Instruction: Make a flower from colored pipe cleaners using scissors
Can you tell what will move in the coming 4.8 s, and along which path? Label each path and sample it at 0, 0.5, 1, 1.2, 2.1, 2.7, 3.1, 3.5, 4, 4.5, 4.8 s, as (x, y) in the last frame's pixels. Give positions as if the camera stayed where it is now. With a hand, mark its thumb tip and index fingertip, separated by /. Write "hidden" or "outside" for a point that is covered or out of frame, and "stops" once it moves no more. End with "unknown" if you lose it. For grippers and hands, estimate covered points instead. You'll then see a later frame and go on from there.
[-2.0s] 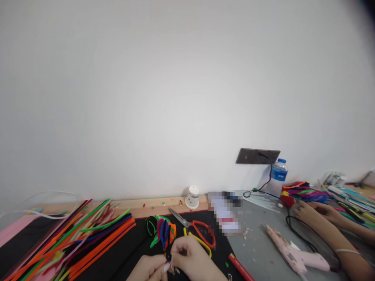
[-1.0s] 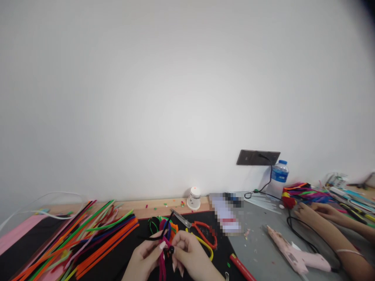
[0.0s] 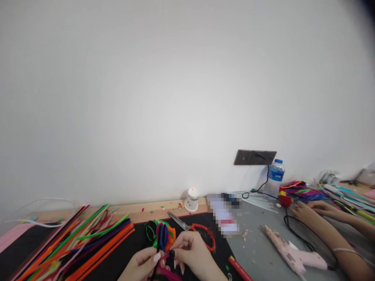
magenta pipe cleaner bundle: (166, 267) (170, 261) (168, 261) (168, 260) (158, 238) (168, 250) (168, 250) (168, 252) (168, 252) (168, 251) (163, 238)
right hand: (171, 253)/(174, 252) (178, 237)/(176, 243) (175, 241)/(180, 249) (181, 240)/(184, 250) (176, 260)/(173, 264) (183, 240)/(184, 246) (182, 238)/(184, 245) (179, 235)/(183, 244) (176, 239)/(175, 243) (177, 237)/(179, 243) (175, 237)/(176, 239)

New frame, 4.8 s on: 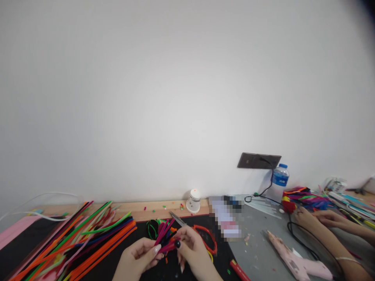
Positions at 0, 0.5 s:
left hand: (162, 247)/(159, 251) (167, 252)/(162, 259)
right hand: (177, 238)/(178, 240) (178, 241)/(181, 247)

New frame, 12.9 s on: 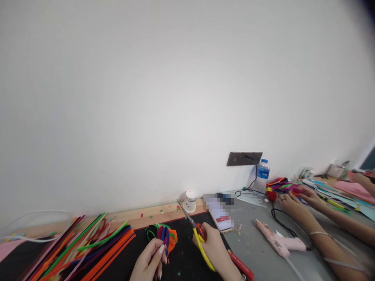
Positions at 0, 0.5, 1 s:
magenta pipe cleaner bundle: (163, 251) (158, 245) (159, 247)
red and yellow handled scissors: (196, 226) (183, 247) (182, 253)
left hand: (165, 245)/(166, 255) (159, 239)/(161, 252) (163, 243)/(165, 255)
right hand: (198, 239)/(201, 239) (187, 265)/(192, 257) (185, 271)/(192, 263)

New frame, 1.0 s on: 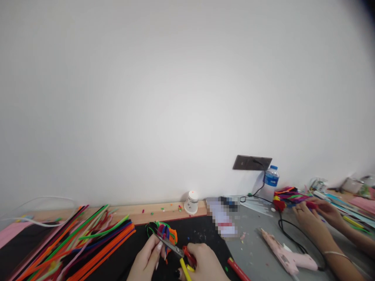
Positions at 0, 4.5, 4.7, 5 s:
magenta pipe cleaner bundle: (159, 247) (178, 260) (185, 246) (184, 237)
red and yellow handled scissors: (182, 255) (196, 235) stops
right hand: (184, 274)/(191, 267) (186, 248)/(189, 265) (193, 237)/(194, 252) (194, 237)/(192, 249)

